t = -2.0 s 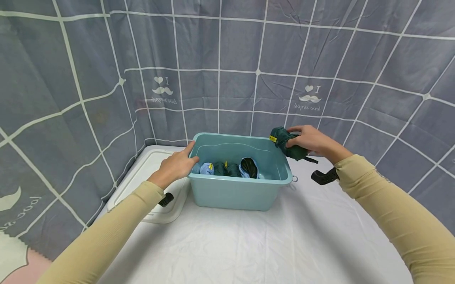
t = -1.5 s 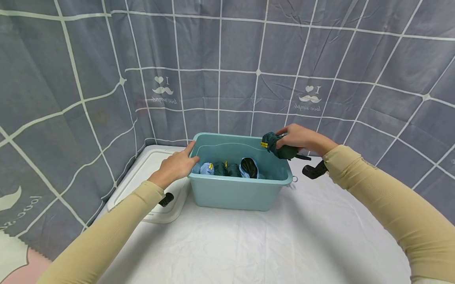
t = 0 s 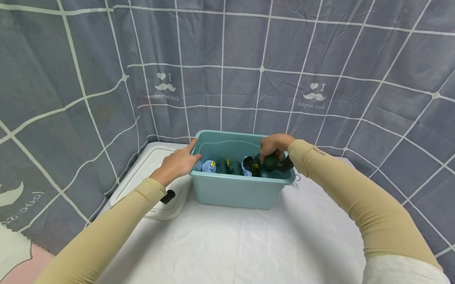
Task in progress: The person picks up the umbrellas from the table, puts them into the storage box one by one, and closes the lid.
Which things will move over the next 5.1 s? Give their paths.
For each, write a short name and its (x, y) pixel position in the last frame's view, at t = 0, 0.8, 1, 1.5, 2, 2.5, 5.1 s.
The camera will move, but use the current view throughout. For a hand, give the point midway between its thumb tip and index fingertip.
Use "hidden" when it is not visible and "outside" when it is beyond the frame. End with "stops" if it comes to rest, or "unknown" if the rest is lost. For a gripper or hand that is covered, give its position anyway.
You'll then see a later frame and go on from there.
right hand: (260, 161) (258, 151) (262, 143) (277, 135) (289, 135) (291, 143) unknown

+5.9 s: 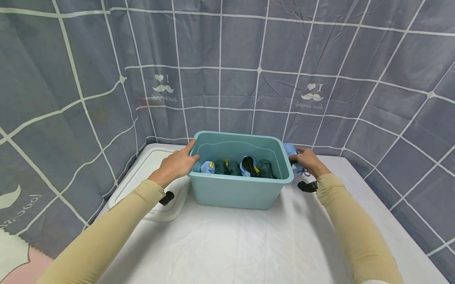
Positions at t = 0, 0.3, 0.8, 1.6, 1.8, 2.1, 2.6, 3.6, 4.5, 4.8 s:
light blue folded umbrella: (294, 157) (295, 152) (298, 146) (286, 141) (280, 141) (269, 143) (254, 149) (241, 158) (236, 164) (231, 166)
right hand: (291, 152) (295, 148) (298, 139) (283, 132) (277, 133) (266, 135) (247, 141) (233, 156) (230, 161) (231, 157)

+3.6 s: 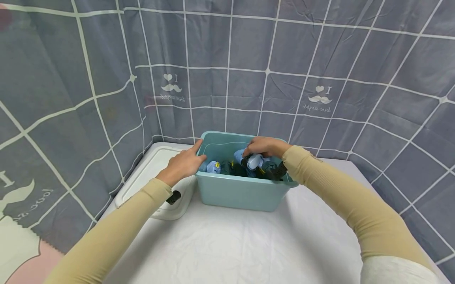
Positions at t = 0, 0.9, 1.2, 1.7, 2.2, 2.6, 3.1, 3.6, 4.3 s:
light blue folded umbrella: (248, 159) (242, 164) (238, 166) stops
left hand: (201, 146) (200, 146) (201, 146) (201, 146) (200, 146) (201, 147) (201, 147) (201, 146) (191, 140)
right hand: (240, 156) (237, 161) (238, 158) (248, 150) (264, 149) (278, 148) (287, 154) stops

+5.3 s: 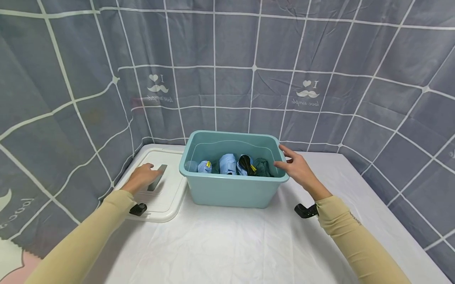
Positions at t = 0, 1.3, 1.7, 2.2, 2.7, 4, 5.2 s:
white box lid with grey handle: (154, 180) (154, 176) (148, 162) (146, 141) (160, 132) (219, 145) (236, 155)
left hand: (153, 168) (152, 169) (146, 155) (142, 133) (155, 122) (210, 133) (228, 143)

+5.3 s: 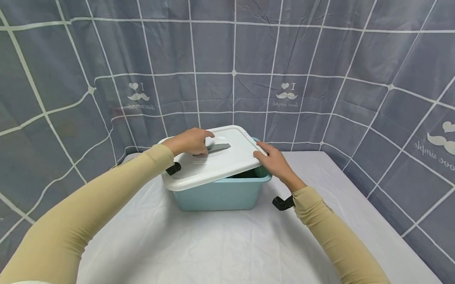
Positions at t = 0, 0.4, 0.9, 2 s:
left hand: (206, 143) (175, 151) stops
right hand: (254, 146) (256, 148) (260, 151) (260, 164)

